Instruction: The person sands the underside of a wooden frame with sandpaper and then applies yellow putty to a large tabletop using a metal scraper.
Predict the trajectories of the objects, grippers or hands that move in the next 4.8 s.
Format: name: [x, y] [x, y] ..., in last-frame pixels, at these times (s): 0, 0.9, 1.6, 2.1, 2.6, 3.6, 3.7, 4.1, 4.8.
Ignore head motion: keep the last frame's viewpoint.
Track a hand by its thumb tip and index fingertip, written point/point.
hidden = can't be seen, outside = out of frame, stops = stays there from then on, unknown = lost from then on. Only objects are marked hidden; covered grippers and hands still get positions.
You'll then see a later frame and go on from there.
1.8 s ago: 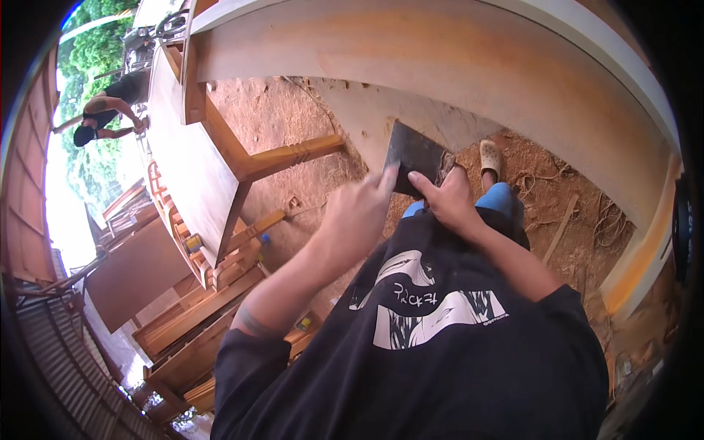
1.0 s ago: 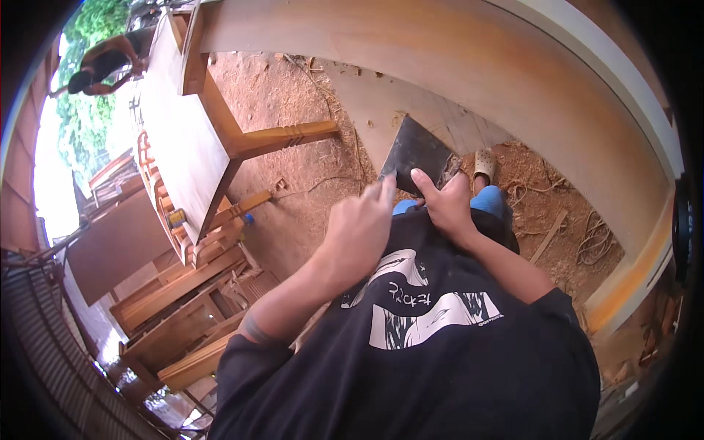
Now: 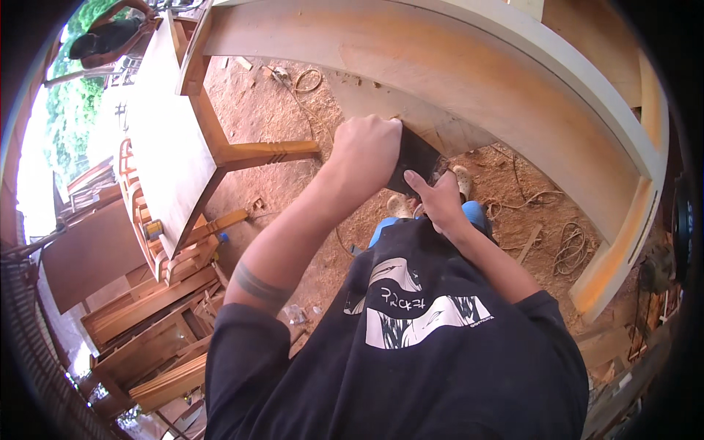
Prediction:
speckled metal scraper: [418, 158] [415, 165] [418, 157] [415, 169] [412, 173] stops
smooth dark metal scraper: [394, 121] [365, 188] [359, 184] [367, 186] hidden hidden hidden hidden hidden
left hand: [378, 144]/[389, 126] [381, 200]/[388, 169] [369, 202]/[383, 172] [368, 207]/[378, 176] [365, 184]/[379, 149] [377, 175]/[385, 144] [377, 172]/[384, 141] [360, 185]/[376, 156] [364, 172]/[382, 148]
right hand: [406, 169]/[409, 168] [448, 189]/[443, 164] [414, 155]/[421, 165] [411, 166]/[421, 169] [411, 177]/[420, 182] [405, 175]/[418, 175] stops

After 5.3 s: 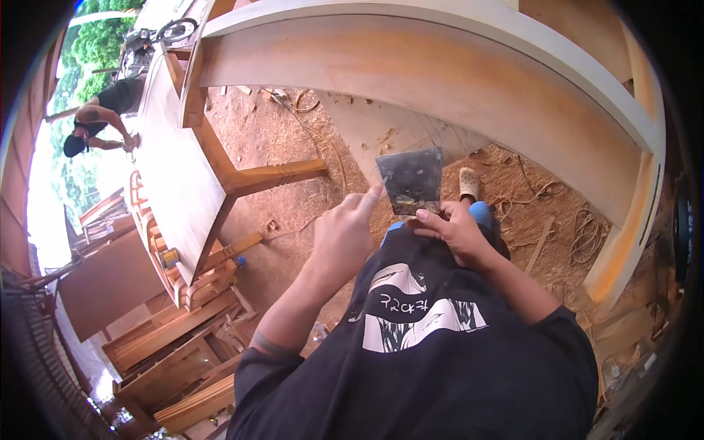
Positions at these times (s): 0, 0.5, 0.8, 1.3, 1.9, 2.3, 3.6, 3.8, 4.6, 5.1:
speckled metal scraper: [411, 180] [405, 189] [408, 189] [407, 190] [403, 192] [443, 209] [389, 236] [370, 255] [376, 213] [393, 308]
smooth dark metal scraper: hidden [378, 184] [386, 161] [385, 160] hidden hidden [316, 280] [319, 301] [211, 258] [218, 244]
left hand: [359, 212]/[375, 182] [372, 210]/[383, 175] [381, 201]/[387, 163] [377, 193]/[386, 159] [374, 182]/[377, 158] [361, 146]/[382, 127] [306, 278]/[309, 269] [303, 300]/[308, 287] [210, 257]/[208, 251] [197, 200]/[199, 202]
right hand: [421, 203]/[413, 208] [405, 199]/[404, 195] [399, 199]/[396, 198] [396, 200]/[394, 199] [398, 198]/[396, 194] [449, 219]/[450, 213] [390, 235]/[392, 221] [371, 255]/[369, 243] [375, 218]/[379, 202] [389, 307]/[404, 299]

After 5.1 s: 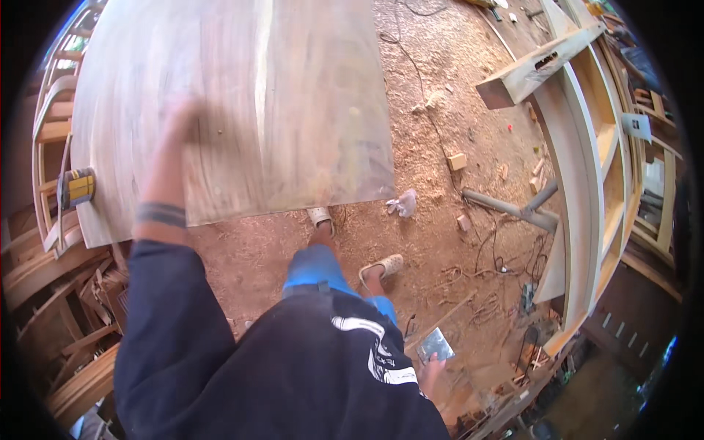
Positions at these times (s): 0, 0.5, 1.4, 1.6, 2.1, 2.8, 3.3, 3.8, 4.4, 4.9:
speckled metal scraper: [435, 346] [419, 314] [252, 292] [192, 262] [165, 243] [167, 227] [166, 228] [167, 223] [163, 215] [136, 198]
smooth dark metal scraper: [331, 268] [394, 256] [168, 273] [125, 243] [154, 231] [155, 219] [154, 221] [154, 219] [146, 211] [128, 199]
wooden stir stick: [64, 187] [64, 187] [64, 187] [64, 187] [64, 187] [64, 179] [63, 178] [49, 187] [71, 225] [22, 246]
round metal can lid: [63, 191] [63, 191] [63, 191] [63, 191] [63, 191] [63, 189] [61, 195] [51, 209] [69, 238] [69, 238]
left hand: [192, 109]/[190, 114] [384, 253]/[384, 247] [166, 286]/[166, 265] [121, 254]/[124, 234] [76, 210]/[60, 199] [72, 194]/[65, 190] [74, 196]/[62, 189] [58, 208]/[52, 199] [86, 222]/[88, 223] [28, 241]/[25, 233]
right hand: [435, 346]/[443, 340] [417, 319]/[426, 308] [259, 305]/[263, 290] [198, 277]/[205, 257] [153, 246]/[158, 233] [154, 235]/[162, 220] [155, 236]/[160, 225] [157, 232]/[161, 225] [151, 224]/[156, 215] [127, 210]/[136, 200]

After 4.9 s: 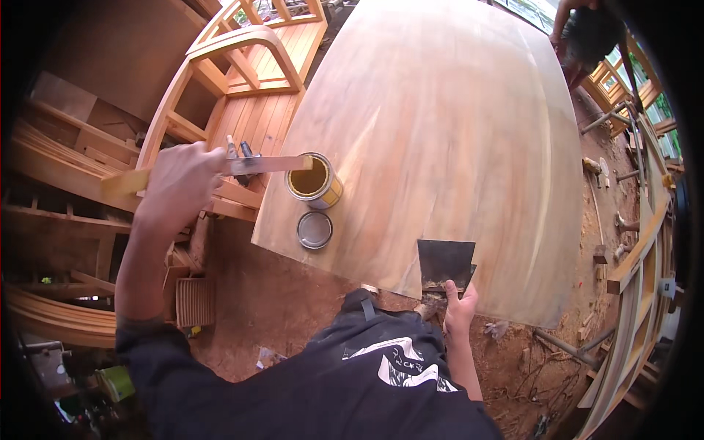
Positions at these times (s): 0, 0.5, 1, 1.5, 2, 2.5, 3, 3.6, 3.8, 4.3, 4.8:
speckled metal scraper: [470, 275] [459, 286] [456, 282] [451, 282] [453, 275] [420, 247] [418, 254] [440, 266] [441, 266] [449, 275] [457, 272]
smooth dark metal scraper: [445, 265] [431, 279] [428, 271] [423, 271] [422, 262] [384, 250] [381, 272] [405, 287] [407, 290] [417, 304] [433, 296]
wooden stir stick: [215, 169] [268, 147] [266, 164] [251, 178] [220, 195] [277, 227] [290, 253] [295, 254] [313, 262] [304, 264] [310, 249]
left hand: [225, 173]/[224, 157] [290, 158]/[286, 158] [289, 176]/[278, 168] [278, 181]/[273, 180] [227, 200]/[215, 190] [252, 264]/[254, 243] [257, 267]/[275, 244] [252, 261]/[276, 240] [265, 267]/[294, 247] [250, 262]/[282, 239] [264, 266]/[289, 238]
right hand: [449, 277]/[452, 271] [435, 290]/[440, 284] [434, 282]/[438, 276] [432, 281]/[433, 276] [431, 277]/[432, 269] [401, 258]/[401, 235] [409, 276]/[396, 248] [432, 292]/[413, 261] [437, 297]/[413, 263] [448, 306]/[422, 269] [456, 302]/[425, 257]

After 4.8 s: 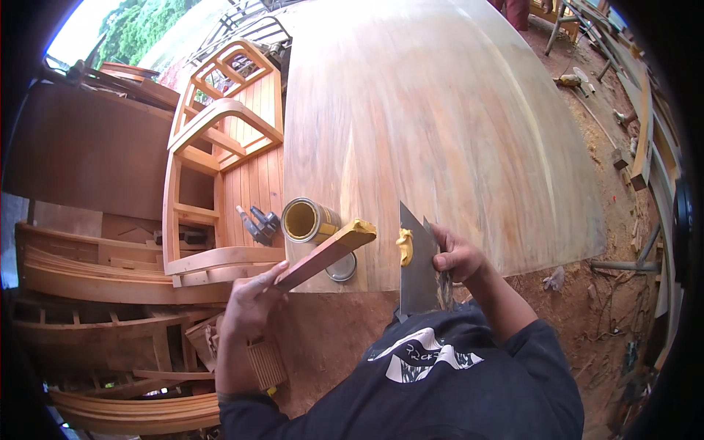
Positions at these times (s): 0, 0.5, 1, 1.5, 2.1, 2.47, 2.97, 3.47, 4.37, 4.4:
speckled metal scraper: [431, 233] [432, 241] hidden hidden [502, 248] [497, 249] stops
smooth dark metal scraper: [418, 264] [412, 271] [424, 255] [453, 233] [475, 237] [470, 241] stops
wooden stir stick: [308, 265] [323, 273] [338, 247] [268, 208] [295, 217] [295, 217] [295, 214] [298, 207] [316, 232] [315, 232]
round metal can lid: [341, 267] [341, 267] [341, 267] [341, 267] [341, 267] [340, 258] [263, 214] [282, 217] [296, 219] [295, 219]
left hand: [277, 291]/[286, 261] [294, 284]/[304, 265] [312, 263]/[306, 244] [275, 233]/[265, 219] [331, 246]/[322, 242] [359, 261]/[332, 248] [280, 211]/[259, 207] [304, 221]/[279, 204] [311, 244]/[281, 208] [310, 246]/[282, 209]
right hand: [437, 259]/[401, 234] [438, 264]/[407, 238] [443, 255]/[414, 228] [471, 238]/[463, 208] [478, 253]/[488, 230] [476, 256]/[483, 237] stops

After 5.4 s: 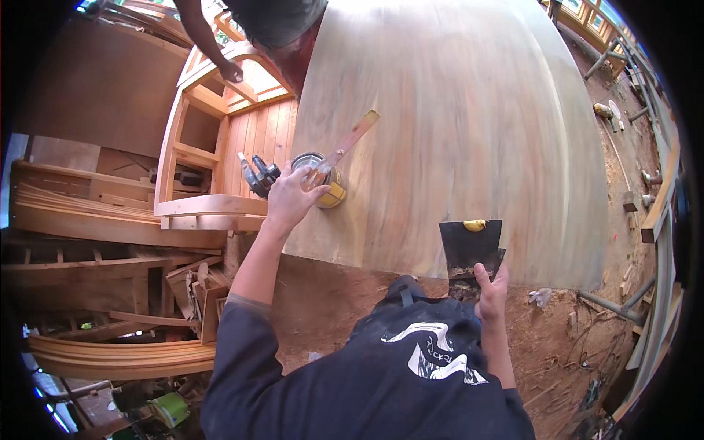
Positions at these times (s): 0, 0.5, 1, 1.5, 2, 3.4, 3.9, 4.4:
speckled metal scraper: [498, 260] [495, 262] [462, 278] [515, 275] [548, 113] [599, 330] [583, 281] [591, 262]
smooth dark metal scraper: [471, 246] [469, 244] [484, 239] [554, 269] [588, 320] [602, 317] stops
wooden stir stick: [324, 169] [299, 166] [292, 179] stops
left hand: [326, 188]/[306, 165] [302, 182]/[276, 157] [461, 285]/[464, 268] [513, 272]/[517, 256] [553, 117]/[551, 112] [592, 342]/[601, 336] [580, 288]/[587, 277] [589, 273]/[594, 261]
right hand: [477, 263]/[485, 244] [475, 261]/[482, 249] [486, 259]/[498, 250] [552, 287]/[558, 283] [598, 326]/[595, 318] [611, 314]/[609, 307] [611, 311]/[611, 301] [611, 316]/[610, 309]

